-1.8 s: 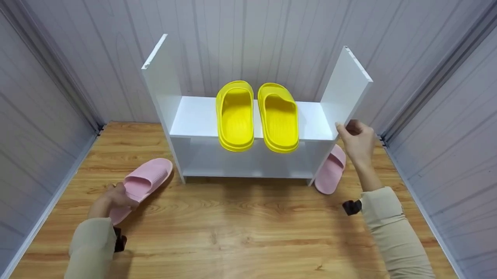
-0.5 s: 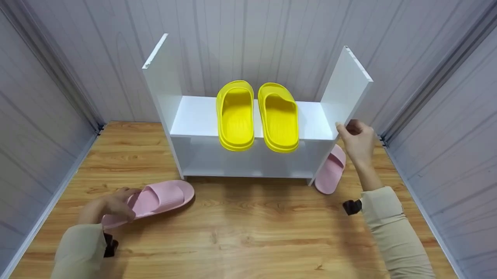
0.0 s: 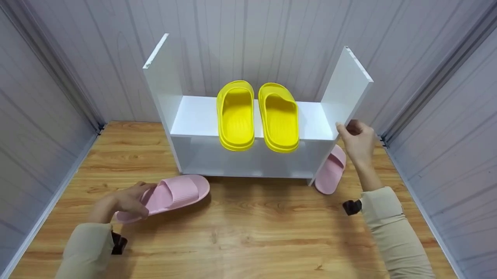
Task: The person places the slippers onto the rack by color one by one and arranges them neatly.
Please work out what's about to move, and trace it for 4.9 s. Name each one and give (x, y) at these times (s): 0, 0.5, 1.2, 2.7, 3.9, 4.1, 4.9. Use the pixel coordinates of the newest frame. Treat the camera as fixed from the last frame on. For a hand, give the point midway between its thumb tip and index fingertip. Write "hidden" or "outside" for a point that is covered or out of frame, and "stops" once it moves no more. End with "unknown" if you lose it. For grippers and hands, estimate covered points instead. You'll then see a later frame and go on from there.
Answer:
pink slipper: (166, 197) (177, 192) (192, 175) (209, 163) (206, 168) (206, 168) (213, 167)
left hand: (150, 200) (161, 196) (177, 186) (200, 175) (190, 181) (186, 186) (201, 182)

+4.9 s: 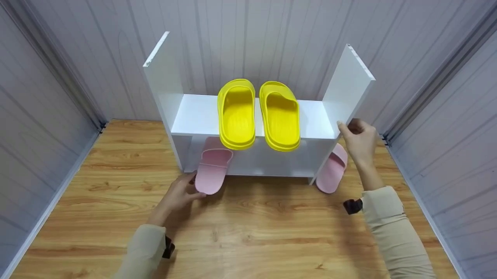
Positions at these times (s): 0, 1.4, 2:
pink slipper: (214, 166) (226, 160) (226, 160)
left hand: (202, 181) (214, 175) unknown

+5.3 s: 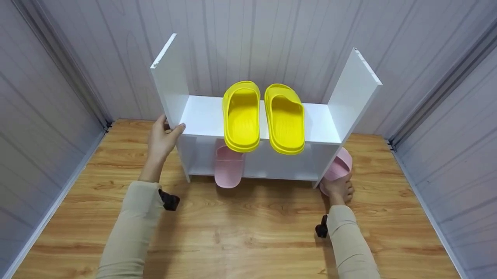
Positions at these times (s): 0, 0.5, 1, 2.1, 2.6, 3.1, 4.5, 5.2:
pink slipper: (338, 169) (338, 168) (339, 168) (342, 164) (345, 168) (349, 169) (340, 197) (326, 200)
right hand: (335, 172) (334, 173) (337, 172) (346, 172) (354, 176) (364, 177) (361, 197) (345, 202)

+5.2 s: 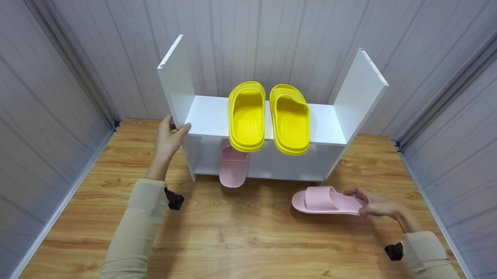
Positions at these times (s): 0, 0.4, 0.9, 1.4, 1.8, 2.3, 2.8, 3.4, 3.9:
pink slipper: (330, 201) (316, 198) (303, 190) (296, 176) (293, 173) (292, 168) (292, 172) (294, 172) hidden
right hand: (350, 204) (336, 201) (321, 197) (310, 189) (303, 187) (297, 181) (299, 182) (307, 192) unknown

